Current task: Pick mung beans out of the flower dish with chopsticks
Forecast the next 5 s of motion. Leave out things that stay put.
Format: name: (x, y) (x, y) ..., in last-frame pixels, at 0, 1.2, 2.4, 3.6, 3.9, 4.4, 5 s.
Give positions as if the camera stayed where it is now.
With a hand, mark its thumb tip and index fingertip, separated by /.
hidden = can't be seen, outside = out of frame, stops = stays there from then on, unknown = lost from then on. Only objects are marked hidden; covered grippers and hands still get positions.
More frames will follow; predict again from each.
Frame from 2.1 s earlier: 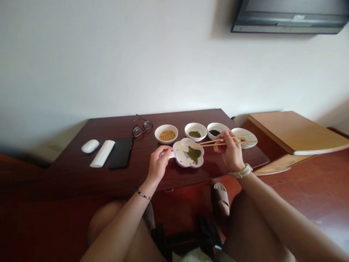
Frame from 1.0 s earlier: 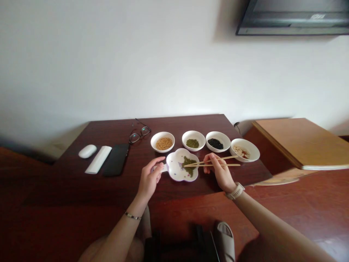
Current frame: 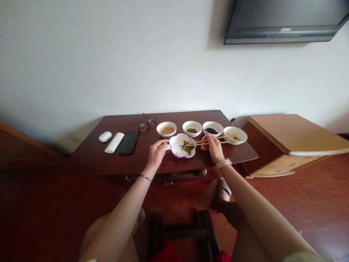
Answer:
wooden chopsticks: (206, 143) (207, 139) (208, 141) (206, 141) (205, 139) (210, 132) (211, 135)
right hand: (209, 134)/(203, 141) (203, 133)/(199, 139) (204, 134)/(200, 143) (203, 132)/(204, 139) (204, 131)/(204, 138) (214, 124)/(213, 130) (210, 126)/(209, 133)

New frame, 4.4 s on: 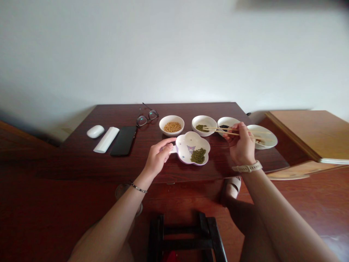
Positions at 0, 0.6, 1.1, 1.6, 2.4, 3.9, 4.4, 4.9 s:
wooden chopsticks: (231, 132) (234, 137) (225, 144) (225, 143) (220, 145) (230, 143) (225, 145) (224, 142)
right hand: (240, 122)/(235, 129) (234, 125)/(231, 133) (219, 133)/(218, 142) (221, 133)/(219, 142) (216, 135)/(215, 144) (223, 132)/(222, 143) (219, 134)/(217, 143) (221, 131)/(221, 140)

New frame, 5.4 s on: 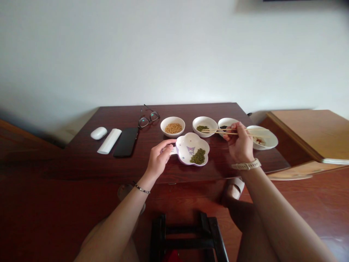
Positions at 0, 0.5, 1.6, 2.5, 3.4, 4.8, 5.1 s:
wooden chopsticks: (230, 132) (231, 132) (233, 134) (215, 149) (217, 149) (218, 149) (220, 148)
right hand: (238, 121)/(235, 129) (230, 121)/(225, 128) (236, 121)/(229, 131) (209, 139)/(208, 149) (212, 139)/(211, 149) stops

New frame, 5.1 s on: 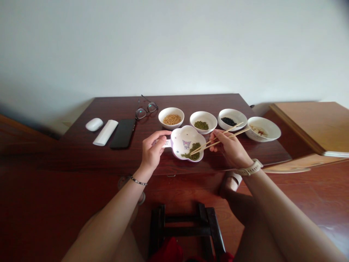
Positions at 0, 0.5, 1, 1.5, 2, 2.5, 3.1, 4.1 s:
wooden chopsticks: (219, 139) (224, 137) (220, 139) (220, 139) (220, 139) (220, 138) (226, 137) (237, 126)
right hand: (213, 129)/(212, 140) (219, 126)/(218, 136) (215, 129)/(213, 140) (214, 129)/(213, 139) (215, 128)/(213, 138) (214, 128)/(212, 139) (217, 126)/(217, 138) (246, 113)/(239, 123)

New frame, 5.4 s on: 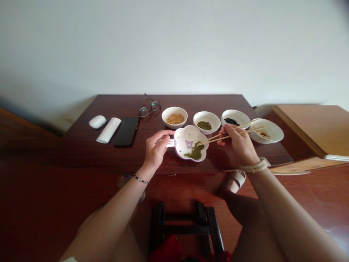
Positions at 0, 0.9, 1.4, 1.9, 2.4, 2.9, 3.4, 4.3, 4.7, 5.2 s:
wooden chopsticks: (229, 135) (230, 135) (228, 137) (230, 135) (230, 136) (244, 128) (229, 136) (226, 138) stops
right hand: (225, 123)/(222, 134) (226, 125)/(222, 135) (224, 125)/(221, 136) (224, 125)/(223, 136) (226, 125)/(223, 136) (251, 114)/(242, 125) (225, 125)/(223, 136) (220, 128)/(219, 139) stops

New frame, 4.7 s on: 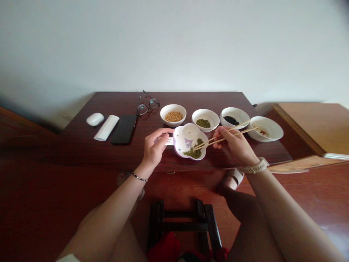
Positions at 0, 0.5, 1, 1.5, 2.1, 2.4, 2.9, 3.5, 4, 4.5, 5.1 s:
wooden chopsticks: (224, 136) (222, 137) (223, 136) (224, 136) (237, 128) (235, 129) (221, 138) stops
right hand: (218, 127)/(216, 137) (218, 127)/(216, 137) (218, 127)/(217, 138) (219, 126)/(218, 136) (243, 115)/(237, 123) (238, 116)/(232, 126) (215, 128)/(213, 139) stops

